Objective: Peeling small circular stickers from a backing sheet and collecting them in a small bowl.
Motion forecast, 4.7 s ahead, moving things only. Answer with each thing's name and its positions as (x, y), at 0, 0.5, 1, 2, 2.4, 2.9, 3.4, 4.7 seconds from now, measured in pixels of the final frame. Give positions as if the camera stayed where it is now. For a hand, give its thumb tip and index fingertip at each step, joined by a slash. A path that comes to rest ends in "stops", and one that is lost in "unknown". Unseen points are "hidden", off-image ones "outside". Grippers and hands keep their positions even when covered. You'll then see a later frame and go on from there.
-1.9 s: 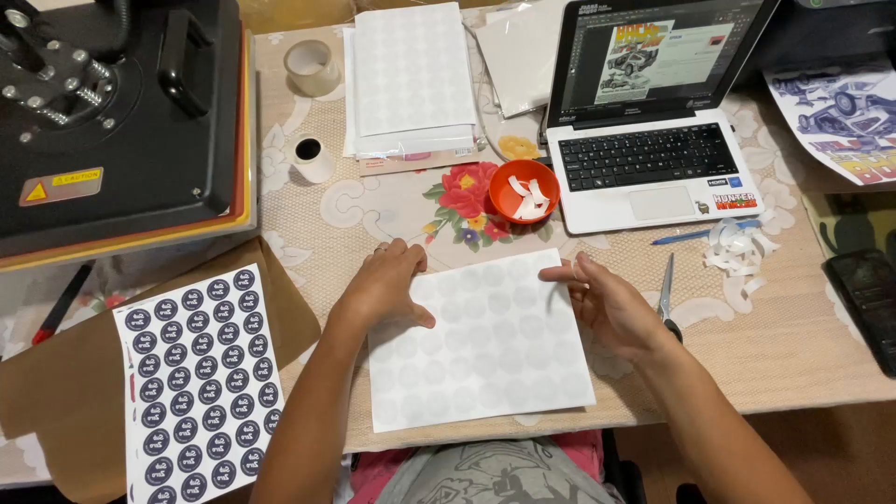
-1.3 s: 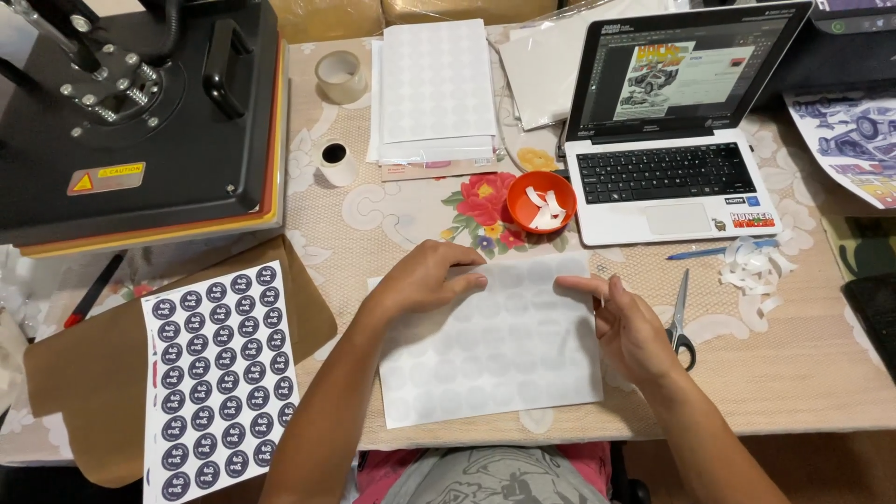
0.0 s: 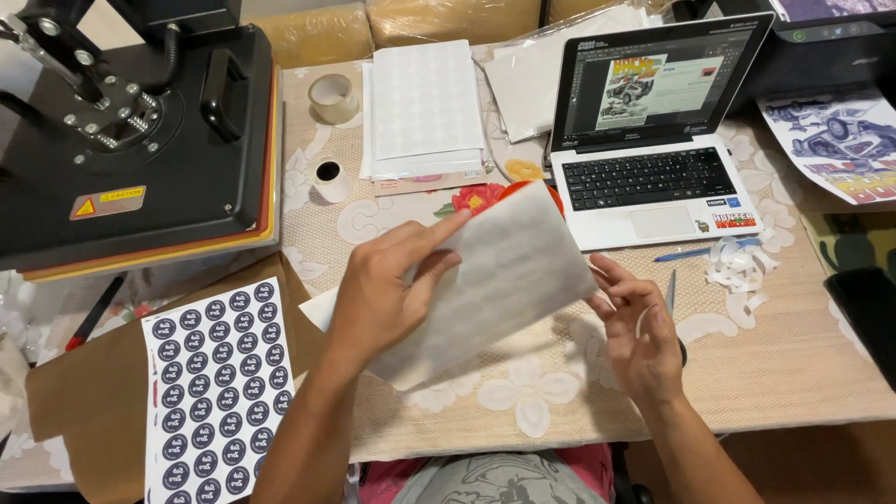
white sheet with faint circle pattern: (469, 287) (473, 237) (486, 237) (493, 256) (524, 230) (545, 209) (518, 250) (552, 221)
small white adhesive tape strip: hidden (566, 317) (568, 312) (640, 276) (657, 290) (675, 287) (654, 302) (708, 302)
left hand: (455, 261)/(466, 215) (407, 210)/(396, 161) (418, 225)/(391, 169) (445, 269)/(443, 252) (452, 293)/(453, 233) (448, 270)/(450, 202) (444, 254)/(444, 194) (511, 345)/(494, 339)
right hand: (662, 305)/(611, 293) (579, 312)/(543, 260) (593, 294)/(560, 250) (659, 266)/(572, 251) (676, 277)/(584, 242) (690, 279)/(602, 232) (664, 291)/(582, 262) (712, 291)/(618, 237)

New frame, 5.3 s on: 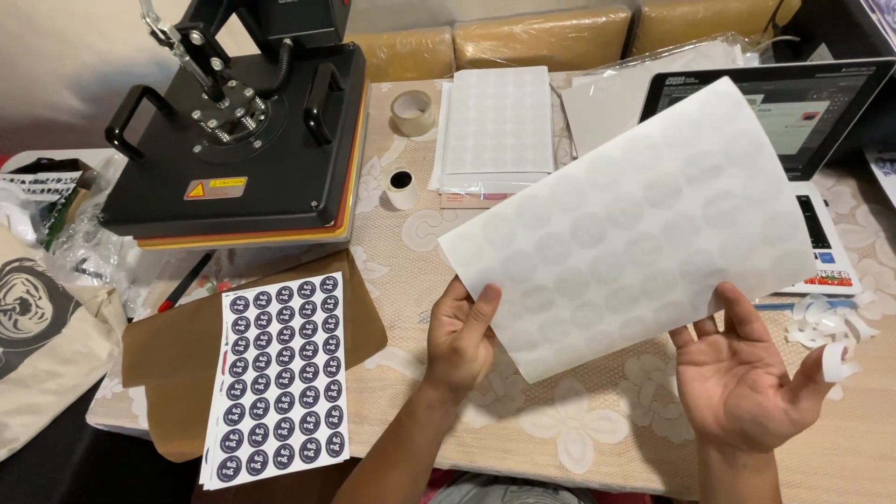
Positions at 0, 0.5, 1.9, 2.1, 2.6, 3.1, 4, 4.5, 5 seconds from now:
white sheet with faint circle pattern: (633, 231) (640, 248) (583, 300) (587, 298) (601, 304) (608, 329) (599, 317) (607, 252) (600, 234)
small white adhesive tape strip: (833, 361) (841, 365) (754, 350) (766, 346) (751, 348) (746, 324) (658, 379) (712, 340) (721, 288)
left hand: (494, 290)/(495, 253) (480, 280)/(456, 324) (473, 295)/(471, 283) (471, 297)/(471, 278) (489, 313)/(496, 299) (491, 298)/(491, 282) (512, 293)/(522, 278) (468, 229)/(468, 159) (530, 280)/(529, 230)
right hand: (828, 354)/(723, 288) (844, 352)/(744, 308) (759, 348)/(733, 290) (770, 346)/(743, 288) (754, 348)/(747, 293) (747, 323)/(738, 275) (669, 378)/(665, 321) (725, 335)/(682, 272) (737, 286)/(688, 240)

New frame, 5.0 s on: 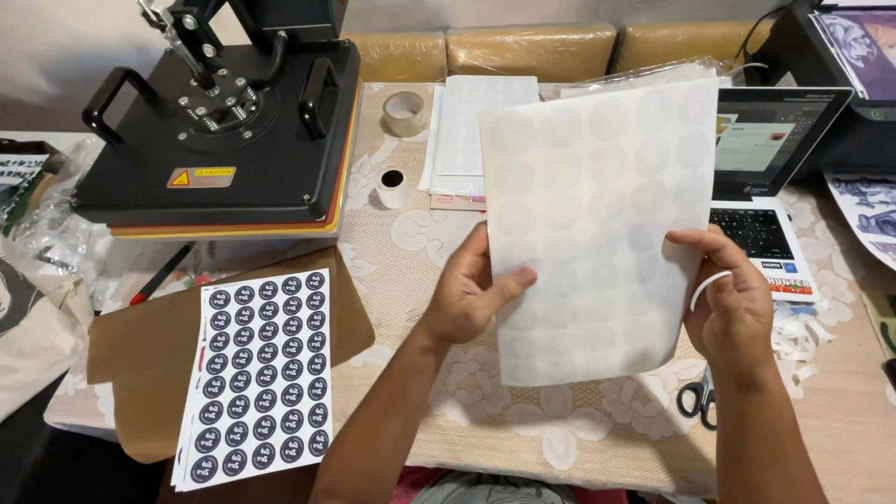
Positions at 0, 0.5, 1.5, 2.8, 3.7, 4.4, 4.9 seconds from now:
white sheet with faint circle pattern: (595, 231) (593, 245) (582, 223) (566, 251) (584, 253) (591, 267) (592, 270)
small white adhesive tape strip: (706, 284) (663, 273) (656, 307) (685, 205) (688, 216) (682, 227) (678, 235)
left hand: (529, 272)/(528, 225) (543, 276)/(534, 219) (531, 270)/(533, 236) (509, 289)/(520, 277) (524, 290)/(530, 280) (533, 306)/(539, 303) (539, 309)/(547, 304)
right hand: (722, 281)/(675, 240) (677, 262)/(659, 243) (673, 295)/(647, 268) (703, 193)/(693, 189) (713, 214)/(687, 207) (679, 234)/(691, 213) (684, 226)/(720, 206)

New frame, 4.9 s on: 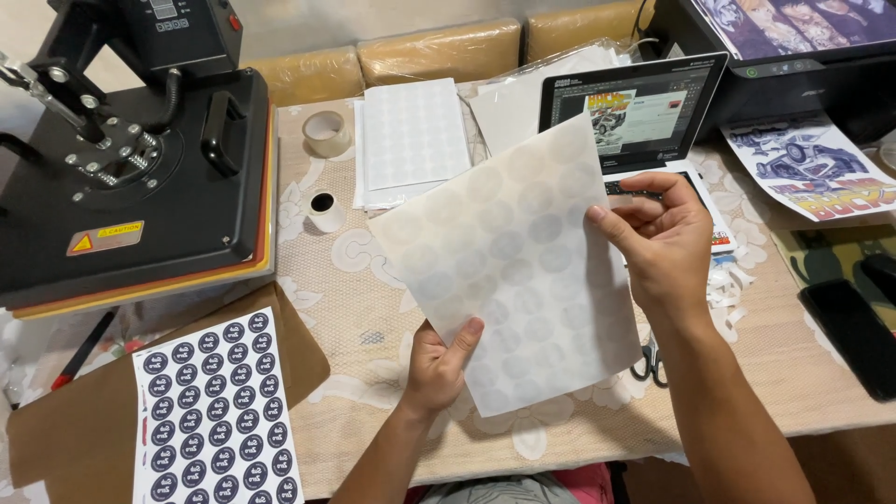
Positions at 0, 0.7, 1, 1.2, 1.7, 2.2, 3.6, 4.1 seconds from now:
white sheet with faint circle pattern: (518, 266) (510, 273) (510, 279) (509, 281) (514, 285) (485, 289) (400, 345) (405, 351)
small white adhesive tape strip: (589, 218) (599, 228) (600, 227) (605, 227) hidden hidden hidden hidden
left hand: (475, 314)/(482, 307) (473, 325)/(457, 366) (474, 330)/(449, 373) (474, 332)/(443, 376) (470, 338)/(436, 382) (444, 331)/(457, 313) (381, 374)/(373, 354) (382, 368)/(362, 353)
right hand: (592, 210)/(622, 185) (627, 221)/(613, 207) (615, 222)/(613, 203) (610, 229)/(615, 203) (600, 244)/(613, 207) (587, 237)/(599, 204) (519, 310)/(516, 305) (514, 230)/(514, 227)

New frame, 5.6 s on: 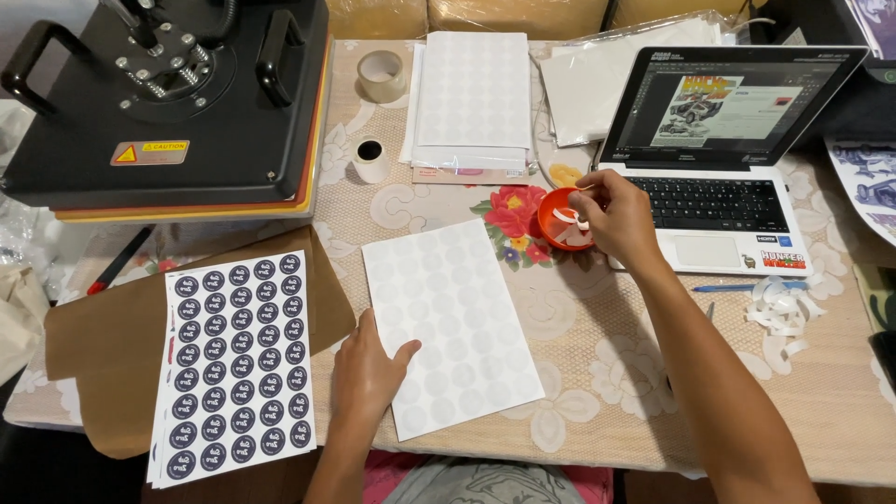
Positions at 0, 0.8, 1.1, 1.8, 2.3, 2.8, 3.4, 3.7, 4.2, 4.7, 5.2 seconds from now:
small white adhesive tape strip: (566, 217) (575, 278) (545, 343) (540, 349) (542, 349) (546, 350) (542, 360) (566, 337) (628, 405) hidden hidden
curled white tape backing strip: hidden hidden hidden hidden hidden hidden hidden (548, 350) (561, 336) (770, 298) hidden
left hand: (416, 342)/(367, 311) (473, 350)/(448, 314) (554, 371)/(536, 346) (537, 359)/(537, 362) (540, 360)/(540, 363) (542, 361)/(543, 364) (537, 360)/(540, 363) (534, 360)/(536, 366) (542, 350)/(551, 352) (466, 309)/(456, 282) (413, 345)/(372, 306)
right hand: (574, 195)/(576, 189) (572, 275)/(581, 276) (555, 344)/(552, 333) (551, 357)/(546, 349) (560, 356)/(548, 349) (576, 368)/(553, 354) (547, 371)/(542, 353) (592, 330)/(579, 320) (636, 385)/(572, 349) (782, 311)/(777, 303) (842, 290)/(868, 289)

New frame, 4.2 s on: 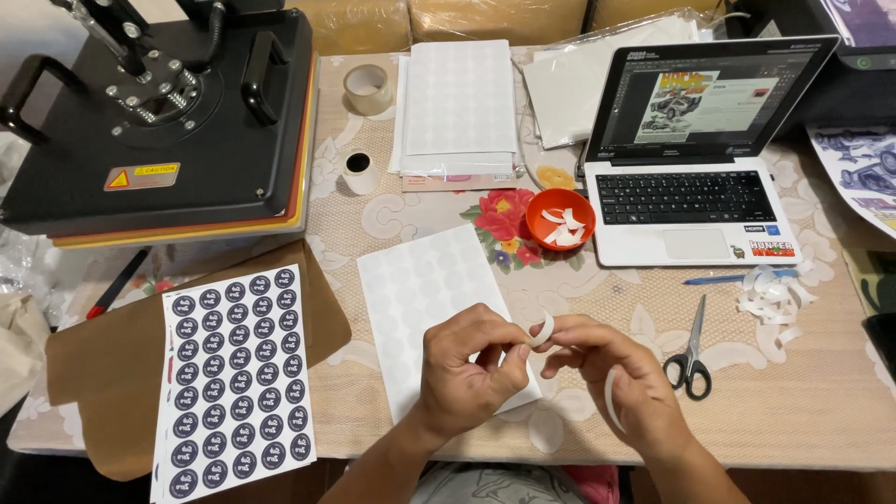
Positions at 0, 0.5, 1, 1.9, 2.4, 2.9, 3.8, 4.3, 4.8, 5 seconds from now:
white sheet with faint circle pattern: (447, 329) (447, 329) (447, 329) (447, 329) (447, 329) (452, 327) (437, 315) (453, 314) (497, 305) (505, 302)
small white adhesive tape strip: (610, 395) hidden hidden (547, 333) (571, 368) (595, 404) (567, 402) (561, 287) (583, 275) (589, 261)
curled white tape backing strip: (543, 330) (755, 284) hidden hidden hidden hidden hidden hidden hidden hidden
left hand: (526, 346)/(534, 347) (456, 311)/(445, 285) (406, 350)/(364, 313) (402, 336)/(368, 312) (441, 293)/(423, 252) (444, 280)/(426, 233) (426, 249)/(422, 246) (394, 238)/(421, 222) (420, 217)/(436, 198) (414, 222)/(425, 201)
right hand: (616, 374)/(556, 343) (767, 297)/(763, 289) (827, 273)/(853, 270) (551, 327)/(521, 327) (557, 337)/(522, 340) (585, 404)/(547, 423) (570, 389)/(540, 396) (576, 272)/(563, 270) (594, 275)/(585, 266) (604, 256)/(595, 246)

